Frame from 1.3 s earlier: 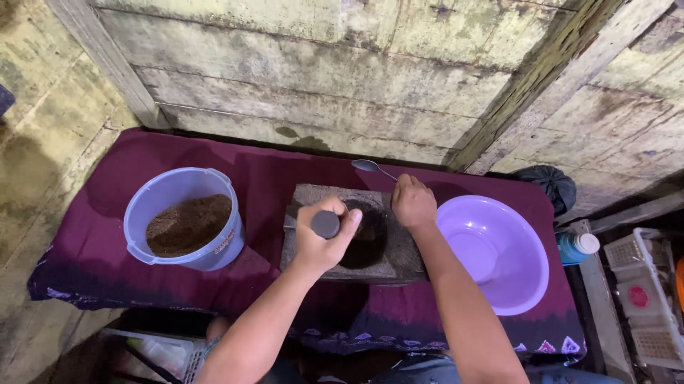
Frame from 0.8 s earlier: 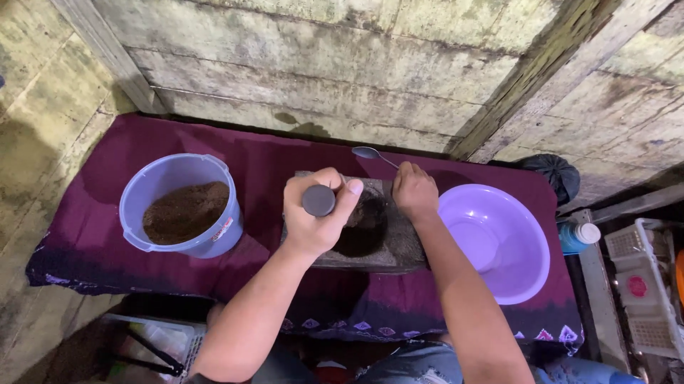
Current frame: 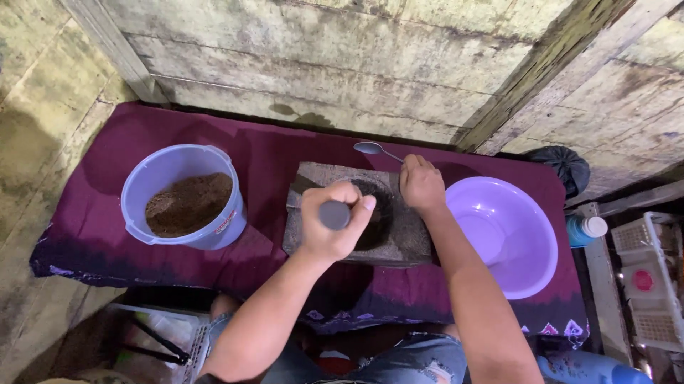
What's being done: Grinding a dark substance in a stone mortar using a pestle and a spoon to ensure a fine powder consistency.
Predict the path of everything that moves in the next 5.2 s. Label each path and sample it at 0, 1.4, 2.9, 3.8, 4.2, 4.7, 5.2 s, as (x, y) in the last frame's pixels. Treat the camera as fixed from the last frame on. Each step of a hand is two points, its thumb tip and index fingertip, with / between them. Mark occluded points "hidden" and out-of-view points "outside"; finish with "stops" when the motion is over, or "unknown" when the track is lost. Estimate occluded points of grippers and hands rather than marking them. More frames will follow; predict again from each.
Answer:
dark cylindrical pestle: (335, 214) (343, 197) (342, 187) (364, 194) (332, 206) (321, 213) (331, 194)
metal spoon: (383, 151) (382, 154) (383, 154) (383, 153) (383, 154) (383, 153) (388, 191)
left hand: (371, 195)/(350, 223) (376, 180)/(356, 206) (360, 175)/(348, 195) (394, 185)/(376, 208) (353, 193)/(347, 212) (353, 195)/(337, 220) (352, 184)/(343, 206)
right hand: (404, 166)/(407, 171) (403, 168)/(407, 171) (405, 168)/(408, 169) (405, 168)/(407, 170) (404, 168)/(408, 172) (405, 169)/(407, 173) (409, 202)/(408, 205)

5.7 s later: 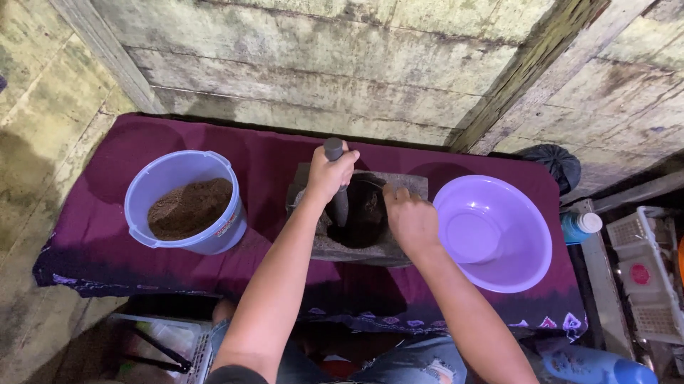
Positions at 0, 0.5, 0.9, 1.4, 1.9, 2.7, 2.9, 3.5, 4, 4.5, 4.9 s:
dark cylindrical pestle: (338, 192) (332, 186) (336, 191) (338, 200) (335, 163) (332, 170) (332, 168) stops
metal spoon: (373, 185) (370, 210) (368, 195) (371, 205) (374, 187) (375, 207) (376, 214) (382, 210) (374, 200) (366, 184) (367, 209)
left hand: (358, 153)/(345, 169) (345, 140)/(336, 155) (351, 148)/(343, 164) (354, 160)/(346, 175) (356, 163)/(349, 178) stops
right hand: (399, 200)/(389, 192) (397, 225)/(393, 232) (385, 201)/(376, 200) (398, 215)/(392, 221) (391, 207)/(380, 199) (407, 224)/(395, 219) (407, 224)/(391, 220) (407, 211)/(409, 217) (396, 202)/(397, 212) (391, 195)/(376, 185) (395, 216)/(379, 214)

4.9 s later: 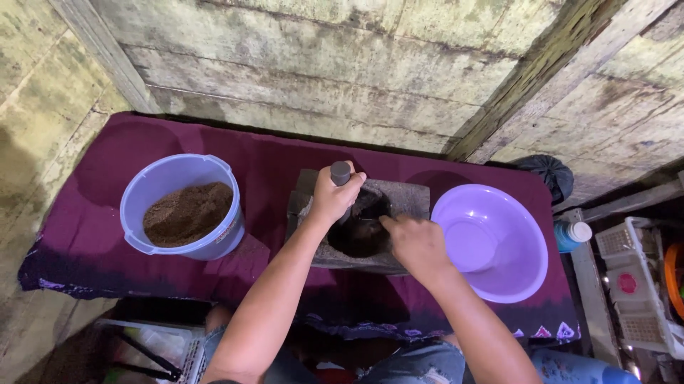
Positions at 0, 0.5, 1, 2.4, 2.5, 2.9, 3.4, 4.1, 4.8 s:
dark cylindrical pestle: (340, 174) (340, 174) (352, 183) (340, 221) (331, 226) (340, 212) (352, 210) (345, 217) (345, 240)
metal spoon: (371, 219) (389, 152) (375, 151) (369, 156) stops
left hand: (362, 175)/(353, 190) (361, 175)/(353, 189) (375, 175)/(360, 195) (372, 200)/(350, 228) (365, 201)/(341, 233) (364, 197)/(349, 220) (375, 203)/(362, 221) (371, 206)/(354, 225) (372, 225)/(355, 246)
right hand: (399, 227)/(382, 224) (412, 163)/(404, 162) (391, 161)/(397, 168) (381, 171)/(394, 178) (380, 171)/(392, 178) (381, 174)/(394, 179) (385, 174)/(394, 179) stops

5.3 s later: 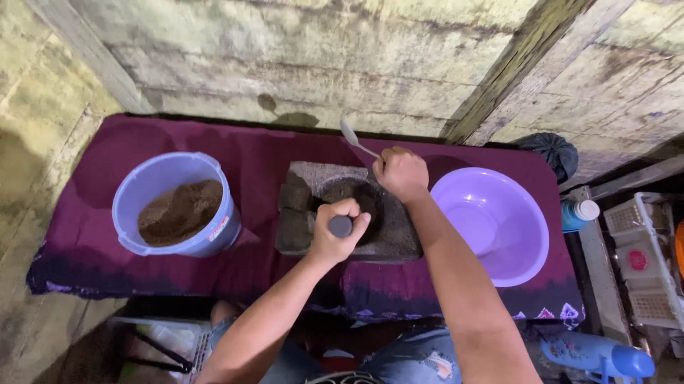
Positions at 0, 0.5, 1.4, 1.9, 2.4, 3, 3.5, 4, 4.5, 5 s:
dark cylindrical pestle: (340, 226) (317, 210) (318, 218) (322, 208) (321, 205) (306, 193) stops
metal spoon: (359, 146) (359, 144) (360, 145) (360, 145) (357, 150) (381, 160) (359, 183) (346, 179) (363, 212) (358, 185)
left hand: (365, 213)/(352, 230) (342, 195)/(331, 214) (345, 202)/(331, 225) (347, 191)/(339, 212) (348, 188)/(340, 211) (330, 180)/(323, 203) stops
right hand: (379, 162)/(386, 167) (378, 163)/(387, 166) (380, 161)/(388, 166) (379, 162)/(388, 166) (377, 163)/(385, 166) (399, 168)/(409, 177) (385, 187)/(379, 190) (370, 186)/(349, 177) (387, 216)/(386, 224) (385, 198)/(374, 202)

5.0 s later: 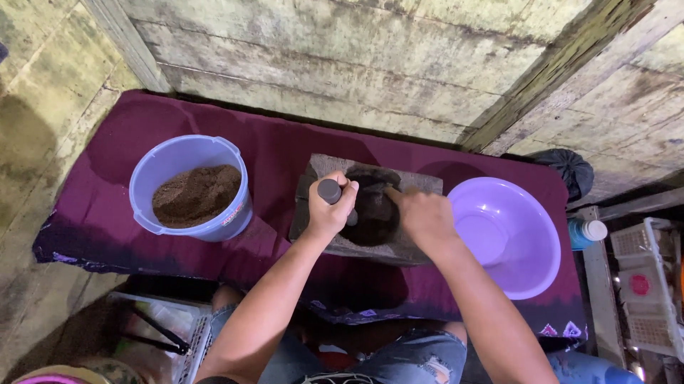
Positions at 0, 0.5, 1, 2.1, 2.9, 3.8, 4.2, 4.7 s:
dark cylindrical pestle: (330, 192) (332, 191) (331, 189) (377, 209) (352, 194) (348, 215) (342, 201) (347, 188)
metal spoon: (377, 187) (380, 207) (404, 153) (402, 147) stops
left hand: (355, 182)/(347, 203) (355, 182)/(347, 202) (354, 181)/(345, 201) (401, 202)/(381, 219) (385, 177)/(364, 203) (379, 205)/(369, 217) (382, 185)/(368, 205) (367, 175)/(361, 196)
right hand: (405, 202)/(392, 205) (411, 221)/(410, 230) (426, 168)/(422, 162) (415, 162)/(419, 169) stops

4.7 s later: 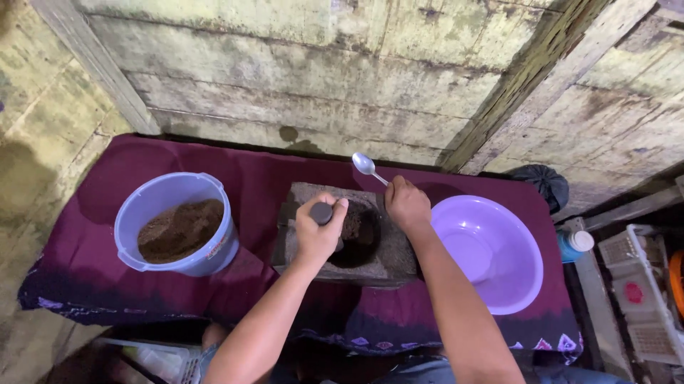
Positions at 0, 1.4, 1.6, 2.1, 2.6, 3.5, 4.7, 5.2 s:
dark cylindrical pestle: (322, 213) (310, 198) (306, 189) (329, 174) (334, 185) (357, 188) (349, 198) (329, 224)
left hand: (340, 200)/(335, 220) (334, 184)/(326, 209) (342, 173)/(332, 201) (350, 167)/(342, 185) (352, 174)/(344, 194) (380, 174)/(367, 194) (370, 191)/(362, 205) (350, 216)/(339, 233)

